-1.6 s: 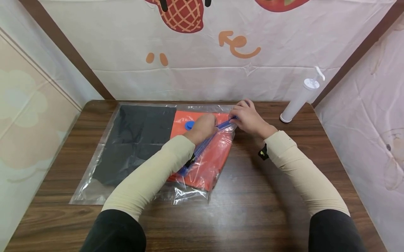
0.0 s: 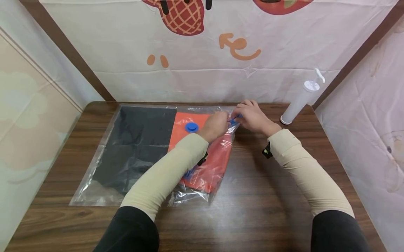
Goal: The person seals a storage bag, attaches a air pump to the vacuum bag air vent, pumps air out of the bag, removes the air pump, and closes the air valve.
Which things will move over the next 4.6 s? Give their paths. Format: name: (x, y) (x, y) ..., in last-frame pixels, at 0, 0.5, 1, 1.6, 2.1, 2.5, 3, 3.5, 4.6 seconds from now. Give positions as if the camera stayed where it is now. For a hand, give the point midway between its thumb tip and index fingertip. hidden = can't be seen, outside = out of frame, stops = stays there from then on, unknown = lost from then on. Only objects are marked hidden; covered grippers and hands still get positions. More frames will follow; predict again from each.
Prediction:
right hand: (227, 119) (230, 118) (229, 116) (237, 107) (238, 108) (237, 110) (235, 113) (233, 115) (228, 120)

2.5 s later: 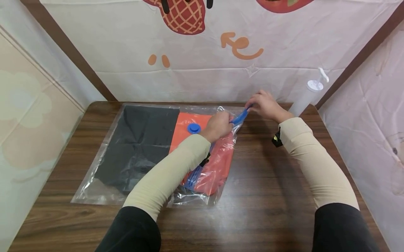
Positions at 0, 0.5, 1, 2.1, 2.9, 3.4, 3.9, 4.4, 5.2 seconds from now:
right hand: (238, 110) (237, 113) (235, 115) (229, 120) (229, 118) (225, 119) (232, 117) stops

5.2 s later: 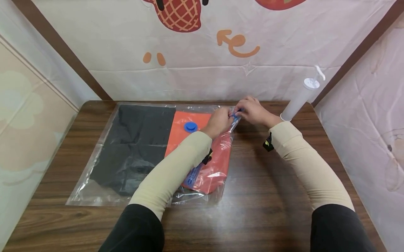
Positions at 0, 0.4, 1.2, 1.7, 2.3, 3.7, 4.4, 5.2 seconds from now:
clear vacuum storage bag with clothes inside: (166, 151) (166, 152) (166, 151) (167, 151) (167, 151) (167, 151) (168, 151) (178, 150)
left hand: (223, 118) (223, 119) (223, 119) (223, 119) (223, 120) (223, 119) (224, 119) (196, 126)
right hand: (229, 114) (231, 112) (233, 110) (234, 108) (236, 107) (237, 102) (234, 114) (245, 118)

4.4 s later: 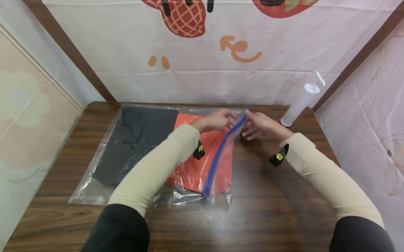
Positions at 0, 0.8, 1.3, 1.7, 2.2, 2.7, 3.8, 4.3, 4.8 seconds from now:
clear vacuum storage bag with clothes inside: (170, 152) (180, 152) stops
left hand: (226, 121) (199, 128) (151, 144) (138, 160) (137, 164) (140, 163) (139, 159) (160, 129) (180, 121)
right hand: (236, 117) (246, 120) (251, 124) (237, 170) (237, 180) (238, 176) (240, 163) (228, 129) (196, 115)

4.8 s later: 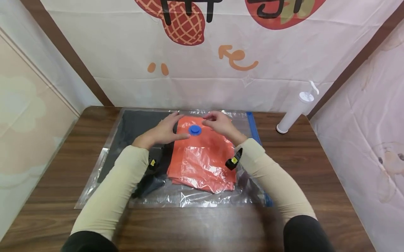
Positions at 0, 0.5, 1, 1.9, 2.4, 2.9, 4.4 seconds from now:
left hand: (178, 126) (183, 136) stops
right hand: (194, 121) (186, 126) stops

